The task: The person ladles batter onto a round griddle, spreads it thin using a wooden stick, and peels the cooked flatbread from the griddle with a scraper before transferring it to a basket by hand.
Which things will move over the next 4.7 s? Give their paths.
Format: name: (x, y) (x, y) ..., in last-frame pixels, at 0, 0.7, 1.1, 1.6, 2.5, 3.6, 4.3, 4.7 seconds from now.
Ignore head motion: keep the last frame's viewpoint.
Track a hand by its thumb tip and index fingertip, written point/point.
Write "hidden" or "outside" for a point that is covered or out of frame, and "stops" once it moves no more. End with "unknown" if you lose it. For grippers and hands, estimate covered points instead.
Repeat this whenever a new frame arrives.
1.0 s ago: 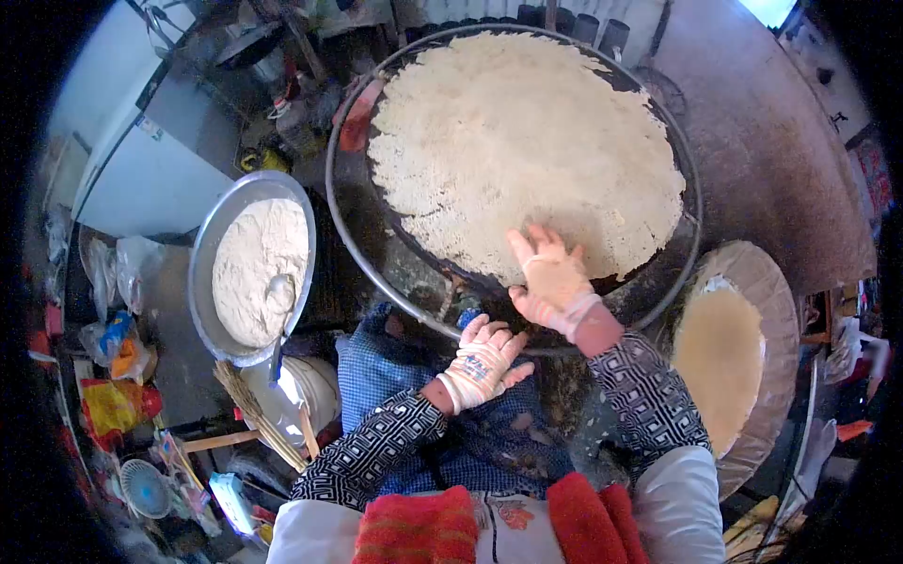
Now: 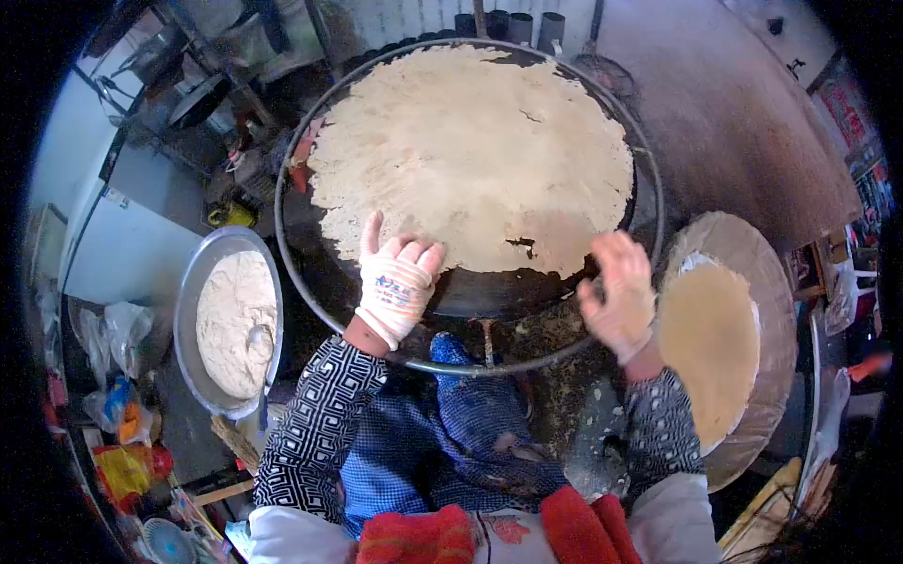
large thin pale flatbread: (470, 158) (478, 171) (478, 171) (478, 171) (476, 163) (484, 154) (477, 172) (475, 182)
blue scraper: hidden (692, 505) (687, 511) (635, 420) (639, 293) (661, 197) (679, 505) (694, 515)
left hand: (431, 270)/(443, 247) (552, 377)/(537, 333) (471, 382)/(460, 356) (444, 363)/(426, 356) (519, 272)/(509, 247) (550, 241)/(543, 186) (546, 213)/(523, 195) (430, 270)/(416, 236)
right hand: (585, 284)/(597, 237) (602, 466)/(616, 453) (662, 515)/(680, 517) (641, 433)/(646, 413) (659, 313)/(652, 291) (655, 230)/(657, 229) (659, 508)/(672, 508) (622, 452)/(623, 442)

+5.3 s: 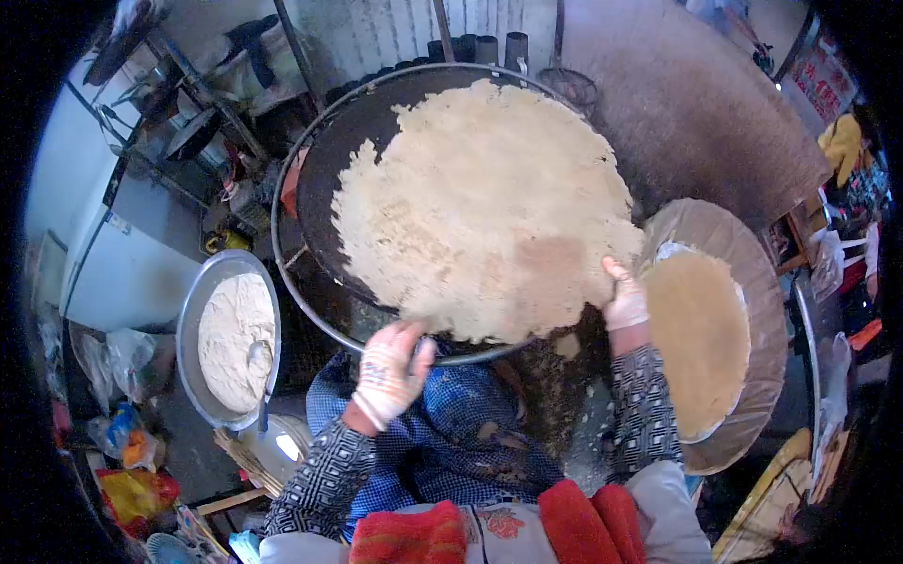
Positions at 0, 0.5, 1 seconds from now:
large thin pale flatbread: (487, 211) (726, 309) (709, 312)
left hand: (432, 350)/(423, 324) (407, 370)/(381, 349) (381, 365)/(369, 341)
right hand: (610, 261)/(602, 252) (838, 247)/(836, 251) (664, 299)/(665, 299)

